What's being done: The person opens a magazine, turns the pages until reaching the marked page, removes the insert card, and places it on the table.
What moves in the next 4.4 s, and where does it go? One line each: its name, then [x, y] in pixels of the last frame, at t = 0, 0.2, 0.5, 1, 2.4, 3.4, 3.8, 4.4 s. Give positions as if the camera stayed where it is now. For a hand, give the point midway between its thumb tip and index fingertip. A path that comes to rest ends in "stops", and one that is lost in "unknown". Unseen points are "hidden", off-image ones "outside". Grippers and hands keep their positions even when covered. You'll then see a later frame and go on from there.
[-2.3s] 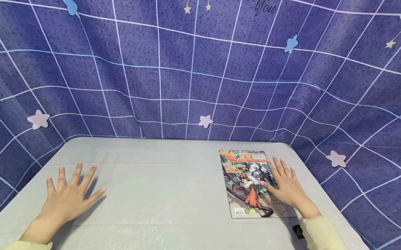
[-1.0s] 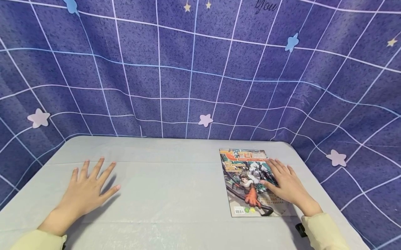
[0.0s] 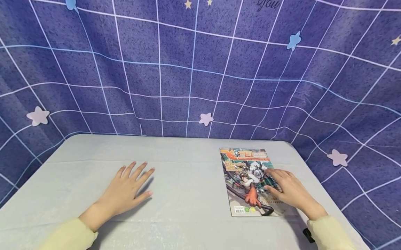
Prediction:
left hand: [148, 180] [154, 182] [160, 184] [172, 186] [212, 195] [230, 202] [232, 205] [234, 206]
right hand: [261, 178] [262, 180] [263, 184] [264, 188] [270, 199] [269, 207] stops

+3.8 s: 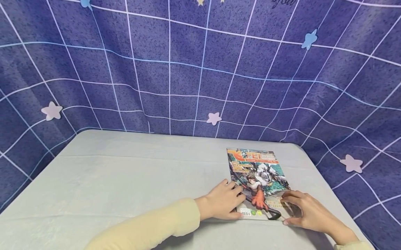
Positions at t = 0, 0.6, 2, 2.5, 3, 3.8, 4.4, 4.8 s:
right hand: [277, 212] [277, 212] [284, 207] [285, 205] [285, 202] [287, 190] [289, 189] [291, 185]

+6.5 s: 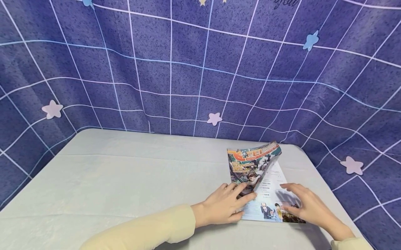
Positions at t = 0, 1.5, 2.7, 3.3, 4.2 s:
illustrated magazine: [259, 183] [253, 183] [241, 181] [235, 181] [233, 182]
left hand: [246, 203] [233, 199] [227, 199] [225, 207] [224, 209]
right hand: [277, 197] [277, 210] [280, 216] [281, 216] [285, 214]

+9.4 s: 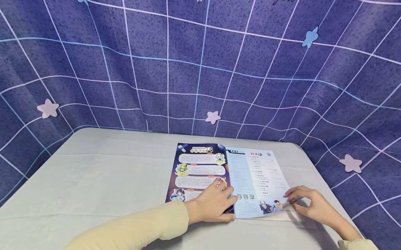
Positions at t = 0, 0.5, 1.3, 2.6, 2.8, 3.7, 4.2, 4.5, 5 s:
left hand: [231, 207] [234, 207] [239, 208] [236, 203] [235, 202] [235, 193] [237, 194] [238, 195] [238, 199]
right hand: [286, 204] [286, 195] [284, 189] [286, 184] [283, 189] [276, 206] [276, 208] [277, 211] [278, 212]

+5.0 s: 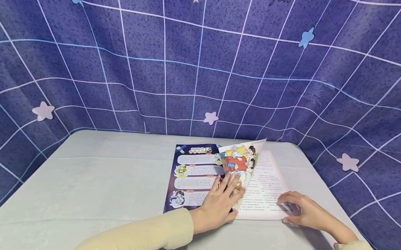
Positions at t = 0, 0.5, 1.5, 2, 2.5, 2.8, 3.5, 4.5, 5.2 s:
left hand: [237, 199] [237, 202] [236, 206] [233, 208] [232, 210] [233, 210] [235, 210] [236, 206] [240, 204]
right hand: [277, 212] [279, 211] [280, 210] [280, 207] [281, 204] [281, 201] [280, 198] [284, 190] [287, 183]

